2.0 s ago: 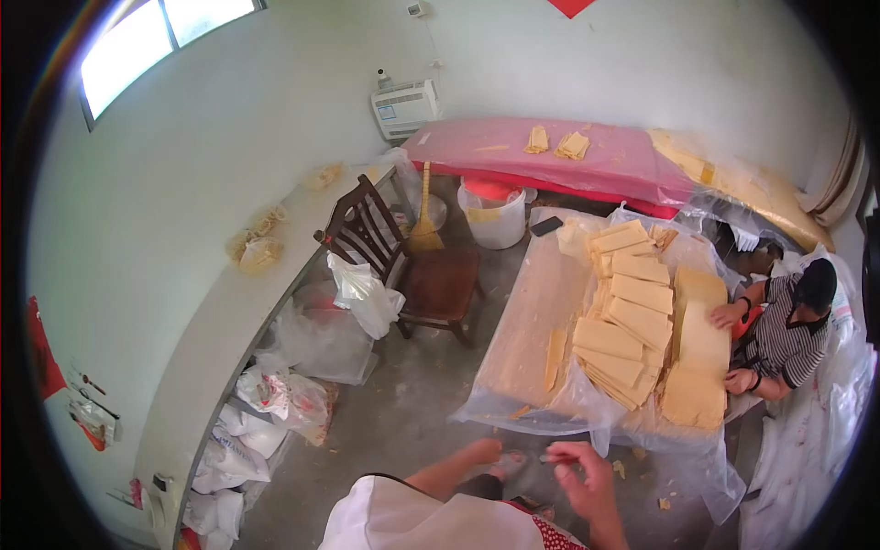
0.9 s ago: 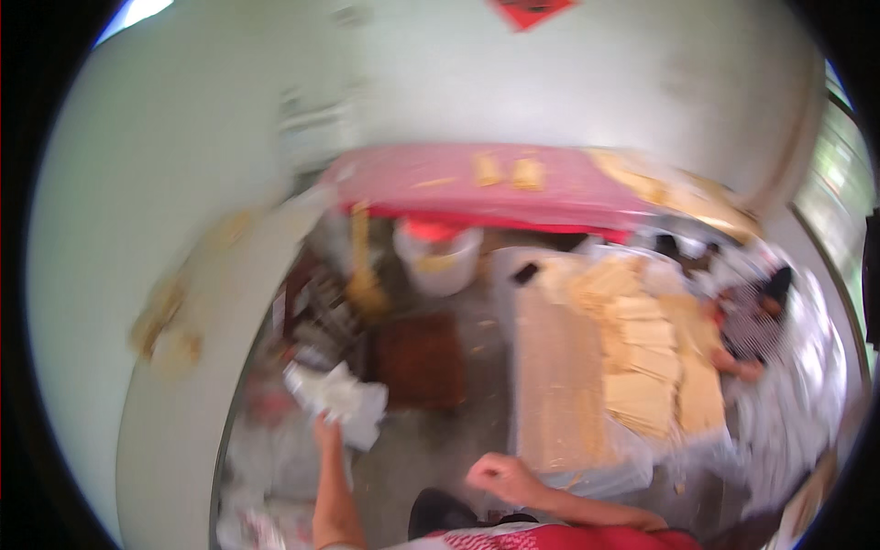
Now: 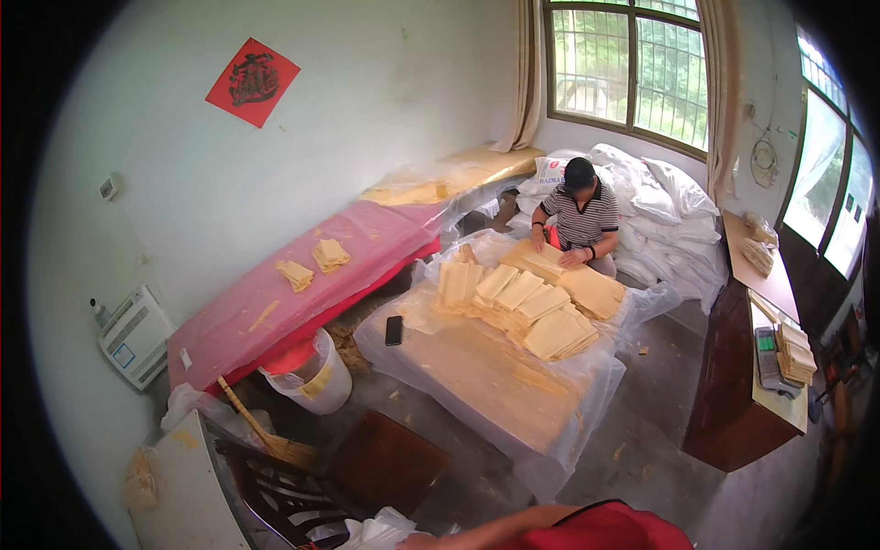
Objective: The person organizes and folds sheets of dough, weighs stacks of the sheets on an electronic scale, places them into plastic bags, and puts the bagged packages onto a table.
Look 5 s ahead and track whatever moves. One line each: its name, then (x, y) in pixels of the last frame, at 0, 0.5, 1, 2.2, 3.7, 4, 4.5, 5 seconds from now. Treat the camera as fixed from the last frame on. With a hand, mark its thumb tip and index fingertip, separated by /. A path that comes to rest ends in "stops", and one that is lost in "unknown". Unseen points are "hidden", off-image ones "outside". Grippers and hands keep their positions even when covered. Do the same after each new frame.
clear plastic bag: hidden hidden hidden (650, 452) (721, 356) (723, 359) (712, 327) (755, 308)
left hand: (583, 532)/(596, 515) (576, 542)/(586, 536) outside (659, 482)/(653, 478) (730, 353)/(728, 354) (731, 329)/(729, 330) (697, 282)/(698, 278) (759, 275)/(763, 275)
right hand: outside outside outside (669, 481)/(665, 470) (736, 361)/(736, 365) (738, 363)/(741, 365) (750, 351)/(751, 355) (771, 330)/(769, 333)

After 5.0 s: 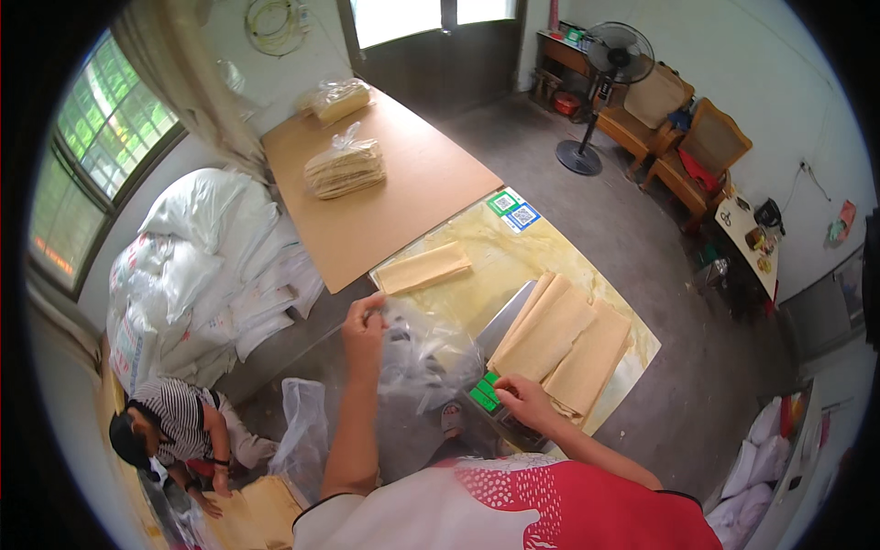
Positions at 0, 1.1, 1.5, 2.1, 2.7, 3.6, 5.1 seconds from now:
clear plastic bag: (426, 351) (461, 269) stops
single folded dough sheet: hidden (541, 361) (516, 332) (499, 353) (504, 367) (650, 395) (595, 381)
left hand: (376, 315)/(382, 303) (526, 353)/(523, 340) (500, 326)/(497, 320) (481, 351)/(482, 342) (485, 364)/(486, 356) (580, 383)/(581, 365) (555, 390)/(560, 352)
right hand: (497, 393)/(497, 389) (555, 350)/(572, 329) (576, 359)/(575, 338) (592, 355)/(588, 348) (600, 368)/(594, 366) (663, 391)/(660, 383) (592, 385)/(590, 384)

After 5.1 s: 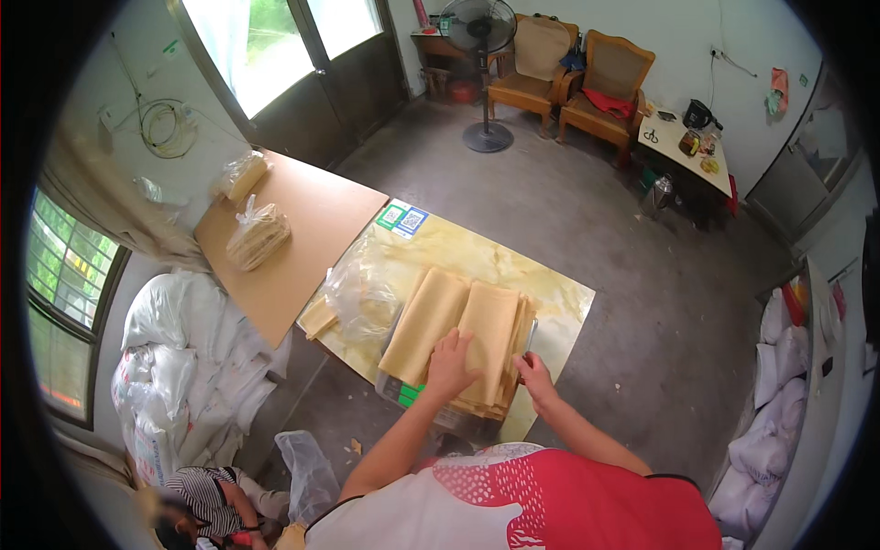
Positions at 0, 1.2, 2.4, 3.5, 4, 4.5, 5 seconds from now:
clear plastic bag: (360, 293) (360, 293) (360, 293) (366, 281) (339, 253) (612, 267) (610, 236)
stack of folded dough sheets: (492, 348) (519, 363) (502, 339) (520, 373) (552, 364) (661, 343) (611, 309)
left hand: (477, 371)/(468, 334) (502, 362)/(477, 332) (493, 354)/(472, 319) (369, 309)/(356, 304) (322, 240)/(317, 211) (612, 248)/(621, 235) (603, 279)/(612, 263)
right hand: (517, 356)/(523, 354) (538, 366)/(531, 349) (511, 367)/(531, 324) (536, 375)/(542, 356) (571, 353)/(562, 333) (679, 349)/(667, 323) (620, 295)/(610, 284)

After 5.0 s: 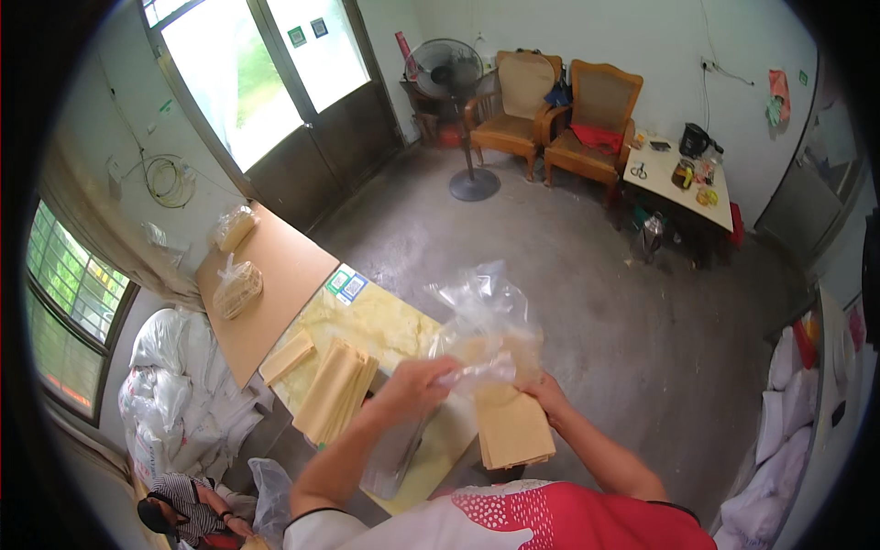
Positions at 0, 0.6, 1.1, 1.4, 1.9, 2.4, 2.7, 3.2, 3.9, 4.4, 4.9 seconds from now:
clear plastic bag: (485, 330) (457, 277) (478, 260) (478, 273) (458, 353) (442, 369) (433, 378) stops
stack of folded dough sheets: (506, 401) (499, 324) (475, 261) (467, 273) (458, 380) (448, 369) (441, 362) stops
stack of folded dough sheets: (335, 392) (335, 392) (335, 392) (335, 392) (335, 392) (335, 392) (335, 392) (332, 399) (362, 402) (297, 394) (307, 381)
left hand: (444, 386)/(459, 369) (440, 386)/(441, 372) (490, 362)/(498, 355) (498, 343)/(510, 342) (497, 345)/(505, 335) (413, 429)/(405, 436) (359, 409)/(355, 409) (367, 410)/(363, 412) (374, 416)/(369, 429) (334, 412)/(296, 425) (331, 399)/(303, 403)
right hand: (513, 388)/(511, 373) (517, 303)/(497, 310) (496, 246)/(480, 252) (476, 255)/(468, 259) (456, 366)/(448, 367) (449, 351)/(436, 350) (408, 366)/(393, 371) (327, 395)/(304, 385) (367, 402)/(375, 398) (328, 400)/(307, 378) (351, 392)/(320, 374)

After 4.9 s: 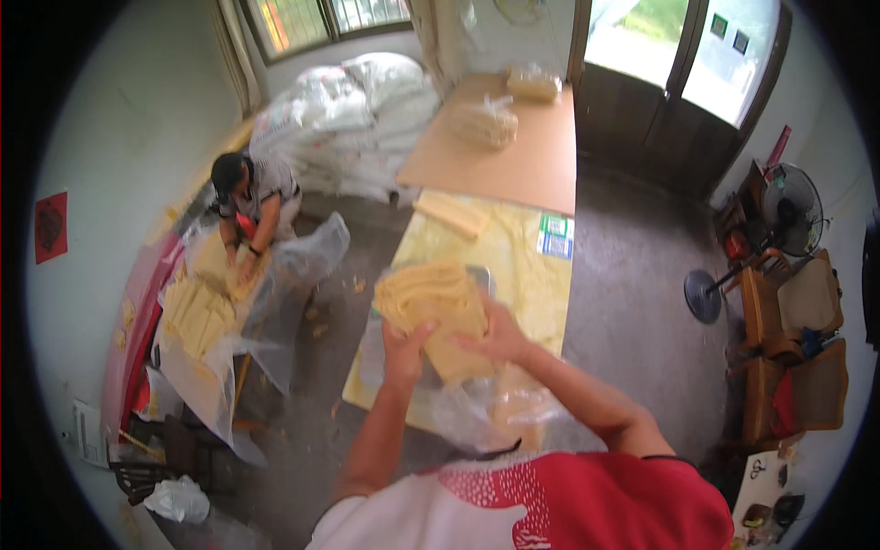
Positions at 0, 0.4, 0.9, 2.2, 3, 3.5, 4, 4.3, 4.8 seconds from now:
clear plastic bag: (495, 412) (495, 412) (512, 430) (516, 433) (521, 424) (524, 417) (507, 420) (429, 366) (405, 314)
stack of folded dough sheets: (437, 313) (574, 334) (571, 431) (541, 439) (513, 436) (511, 431) (508, 437) (421, 389) (385, 315)
left hand: (437, 323)/(418, 291) (486, 407)/(465, 363) (463, 436)/(462, 432) (508, 491)/(506, 481) (528, 502)/(532, 497) (508, 497)/(513, 488) (433, 406)/(435, 404) (417, 320)/(416, 313) (436, 385)/(442, 345)
right hand: (454, 342)/(458, 294) (566, 331)/(569, 297) (538, 419)/(517, 395) (553, 397)/(538, 399) (531, 416)/(532, 399) (588, 360)/(603, 330) (522, 227)/(505, 222) (501, 173)/(488, 170) (453, 267)/(453, 250)

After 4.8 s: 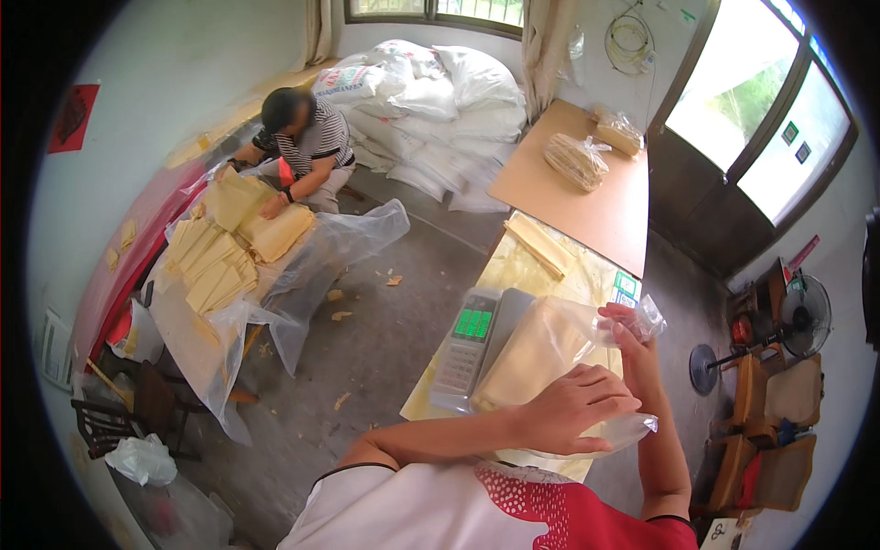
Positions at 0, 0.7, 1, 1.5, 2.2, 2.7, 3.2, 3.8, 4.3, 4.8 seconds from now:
clear plastic bag: (557, 360) (564, 367) (573, 376) (551, 390) (641, 448) (641, 486) (611, 469) (591, 452) (573, 448) (584, 451)
stack of folded dough sheets: (536, 357) (535, 365) (535, 365) (535, 365) (627, 448) (641, 475) (620, 460) (612, 452) (601, 446) (600, 449)
left hand: (609, 441)/(632, 409) (581, 447)/(614, 383) (578, 427)/(603, 351) (623, 352)/(643, 306) (644, 392)/(641, 391) (627, 484)/(630, 472) (562, 465)/(565, 459) (568, 451)/(569, 448) (559, 436)/(566, 447) (571, 454)/(572, 455)
right hand: (617, 327)/(612, 308) (653, 374)/(652, 358) (680, 378)/(676, 357) (582, 417)/(580, 406) (709, 415)/(698, 407) (620, 504)/(614, 488) (628, 447)/(614, 444) (591, 419)/(570, 422) (584, 452)/(582, 449) (586, 470)/(583, 468)

